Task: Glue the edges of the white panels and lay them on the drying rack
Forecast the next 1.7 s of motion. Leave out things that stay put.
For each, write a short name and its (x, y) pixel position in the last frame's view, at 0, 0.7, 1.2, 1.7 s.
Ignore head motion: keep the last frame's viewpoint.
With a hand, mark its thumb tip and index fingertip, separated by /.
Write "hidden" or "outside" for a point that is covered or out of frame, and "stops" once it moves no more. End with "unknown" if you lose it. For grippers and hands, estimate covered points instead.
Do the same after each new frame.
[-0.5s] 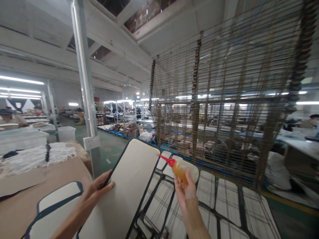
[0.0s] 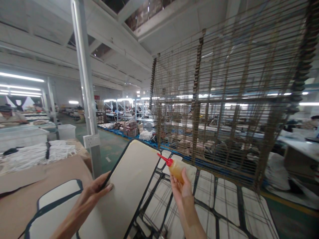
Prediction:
glue squeeze bottle with red nozzle: (179, 170) (177, 168) (181, 174) (167, 183)
white panel with dark trim: (124, 192) (124, 192) (120, 196) (119, 202)
right hand: (184, 167)/(182, 168) (180, 165)/(180, 166) (185, 172)/(185, 168) (167, 186)/(176, 170)

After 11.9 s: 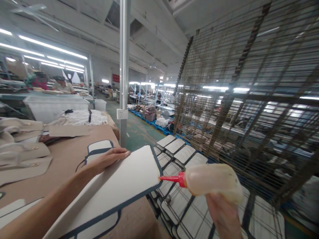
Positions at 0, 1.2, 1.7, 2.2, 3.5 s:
glue squeeze bottle with red nozzle: (210, 181) (197, 165) (191, 168) (190, 172) (186, 184)
white panel with dark trim: (111, 191) (124, 190) (123, 192) (124, 193) (131, 176)
left hand: (132, 154)/(128, 160) (132, 159)/(131, 164) (134, 157)/(131, 163) (138, 152)/(136, 158) (136, 142)/(138, 146)
right hand: (209, 186)/(216, 170) (197, 167)/(205, 156) (191, 171)/(197, 159) (191, 175)/(194, 161) (187, 188)/(191, 168)

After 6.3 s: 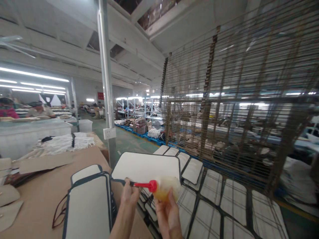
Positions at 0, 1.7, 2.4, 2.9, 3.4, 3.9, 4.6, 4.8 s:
glue squeeze bottle with red nozzle: (165, 189) (200, 169) (204, 179) (206, 182) (206, 181) (203, 178) (193, 179) (192, 180)
white panel with dark trim: (146, 169) (111, 201) (111, 203) (108, 202) (107, 207) (119, 207) (124, 207) (125, 207)
left hand: (132, 177)/(138, 168) (130, 172)/(132, 175) (128, 175)/(132, 179) (124, 173)/(127, 176) (122, 174)/(126, 178) (127, 178)/(125, 184) unknown
right hand: (171, 187)/(168, 183) (202, 172)/(203, 155) (208, 184)/(203, 163) (208, 188)/(202, 163) (205, 186)/(208, 170) (200, 183)/(210, 170) (192, 181)/(198, 169) (190, 182)/(197, 170)

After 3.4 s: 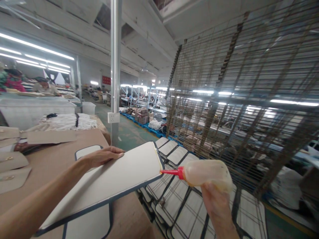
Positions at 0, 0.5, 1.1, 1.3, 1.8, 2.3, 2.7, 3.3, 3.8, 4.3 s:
glue squeeze bottle with red nozzle: (205, 174) (202, 171) (193, 171) (191, 171) (186, 174) (183, 180) (178, 185) (171, 194) (179, 160) (184, 161)
white panel with dark trim: (110, 183) (120, 184) (124, 185) (125, 185) (127, 186) (129, 182) (130, 176) (130, 169) (133, 181) (137, 181)
right hand: (204, 178)/(209, 164) (200, 175)/(211, 165) (191, 172)/(199, 162) (189, 172)/(197, 163) (185, 176)/(192, 166) (181, 182)/(188, 169) (177, 189)/(186, 170) (171, 200)/(177, 179) (180, 161)/(187, 153) (184, 162)/(190, 156)

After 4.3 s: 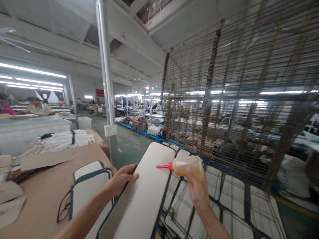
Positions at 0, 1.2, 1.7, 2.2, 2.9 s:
glue squeeze bottle with red nozzle: (186, 167) (181, 164) (174, 158) (170, 160) (203, 183)
white panel with dark trim: (141, 196) (132, 191) (135, 192) (139, 192) (164, 192)
left hand: (142, 176)/(146, 170) (133, 171)/(137, 164) (138, 172)/(144, 164) (140, 173)/(148, 163) (162, 177)/(162, 170)
right hand: (187, 168)/(192, 160) (181, 166)/(186, 158) (173, 160)/(179, 153) (167, 168)/(175, 159) (201, 191)/(205, 176)

